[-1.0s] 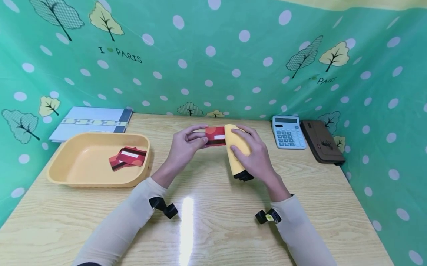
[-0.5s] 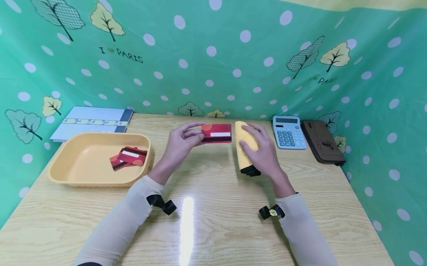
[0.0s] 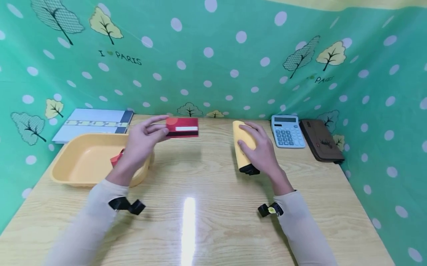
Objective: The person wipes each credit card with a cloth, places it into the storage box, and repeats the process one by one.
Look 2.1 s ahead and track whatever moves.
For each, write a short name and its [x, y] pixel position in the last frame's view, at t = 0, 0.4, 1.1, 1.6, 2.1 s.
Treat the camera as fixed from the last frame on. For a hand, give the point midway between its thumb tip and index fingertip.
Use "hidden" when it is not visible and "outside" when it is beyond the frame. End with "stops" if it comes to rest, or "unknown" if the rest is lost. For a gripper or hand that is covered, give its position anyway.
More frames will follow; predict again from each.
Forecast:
red credit card: [182, 128] [148, 129] [127, 147] [129, 149] hidden
left hand: [164, 123] [128, 123] [106, 140] [111, 142] unknown

